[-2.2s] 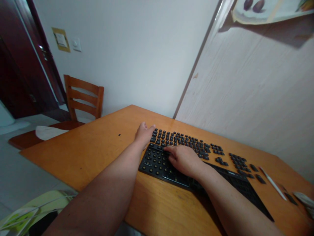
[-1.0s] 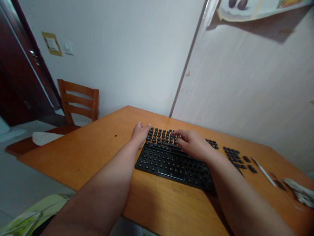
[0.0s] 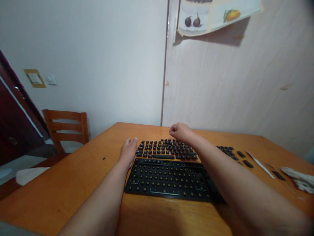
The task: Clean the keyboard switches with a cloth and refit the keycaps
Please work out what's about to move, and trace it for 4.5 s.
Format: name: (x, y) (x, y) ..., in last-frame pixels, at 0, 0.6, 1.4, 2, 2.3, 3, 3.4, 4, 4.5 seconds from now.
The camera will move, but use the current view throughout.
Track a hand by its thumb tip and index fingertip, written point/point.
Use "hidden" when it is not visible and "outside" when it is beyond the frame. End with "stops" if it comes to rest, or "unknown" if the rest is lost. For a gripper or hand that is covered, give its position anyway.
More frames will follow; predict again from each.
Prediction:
small black keycap: (162, 140) (162, 139) (161, 139) (162, 145) (164, 156) (166, 160) stops
right hand: (172, 134)/(171, 136) (163, 140)/(163, 139) (163, 140)/(163, 140) (164, 145)/(165, 148) (167, 158)/(169, 160) (169, 161)/(170, 163) stops

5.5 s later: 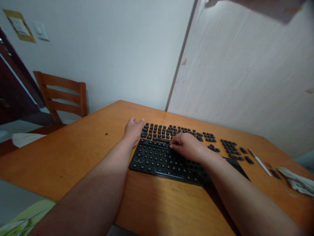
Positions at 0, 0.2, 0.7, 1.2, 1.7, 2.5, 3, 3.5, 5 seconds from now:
right hand: (173, 146)/(172, 149) (178, 145)/(173, 149) (177, 150)/(171, 153) (178, 150)/(171, 152) (178, 149)/(172, 152) (178, 149)/(172, 153) (177, 150)/(172, 154) (183, 130)/(181, 133) (171, 127)/(171, 127)

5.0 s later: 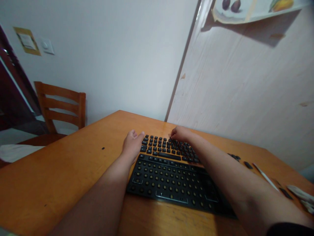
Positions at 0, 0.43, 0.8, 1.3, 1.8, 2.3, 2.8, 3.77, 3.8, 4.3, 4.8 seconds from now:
small black keycap: (171, 137) (172, 135) (179, 148) (178, 163) stops
right hand: (172, 139)/(172, 138) (173, 137)/(174, 137) (180, 150)/(182, 152) (181, 165)/(181, 165) (181, 166)/(181, 166) (181, 165)/(181, 166) (181, 165)/(181, 166) (180, 164)/(181, 166) (180, 164)/(181, 167) (185, 163)/(180, 165) (186, 168)/(178, 169)

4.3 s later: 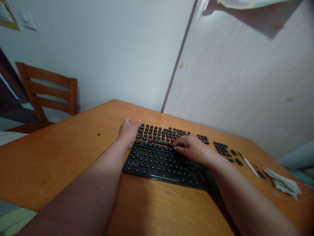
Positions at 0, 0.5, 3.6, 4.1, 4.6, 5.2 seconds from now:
right hand: (177, 149)/(173, 151) (179, 153)/(171, 155) (178, 151)/(169, 152) (183, 127)/(180, 129) (174, 128)/(173, 127) (169, 129)/(170, 128)

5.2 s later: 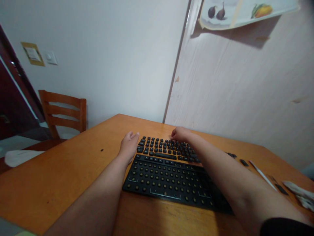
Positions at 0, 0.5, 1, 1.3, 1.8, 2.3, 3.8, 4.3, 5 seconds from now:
small black keycap: (172, 138) (172, 138) (172, 137) (173, 140) (177, 162) stops
right hand: (172, 140)/(173, 139) (172, 140)/(173, 139) (172, 138)/(174, 138) (175, 141)/(175, 142) (180, 163)/(180, 165) stops

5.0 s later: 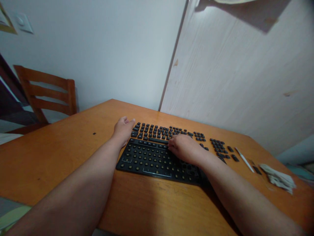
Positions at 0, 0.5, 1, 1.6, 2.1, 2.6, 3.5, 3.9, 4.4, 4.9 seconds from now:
small black keycap: (171, 127) (171, 127) (171, 127) (171, 127) (171, 127) (171, 127) (171, 127) (170, 128) (171, 126) (176, 140)
right hand: (171, 147)/(171, 150) (175, 149)/(173, 154) (176, 149)/(173, 153) (175, 150)/(173, 155) (175, 151)/(172, 156) (182, 134)/(178, 137) (171, 128)/(172, 127) (172, 129)/(172, 128) (172, 126)/(172, 126) (178, 142)/(178, 144)

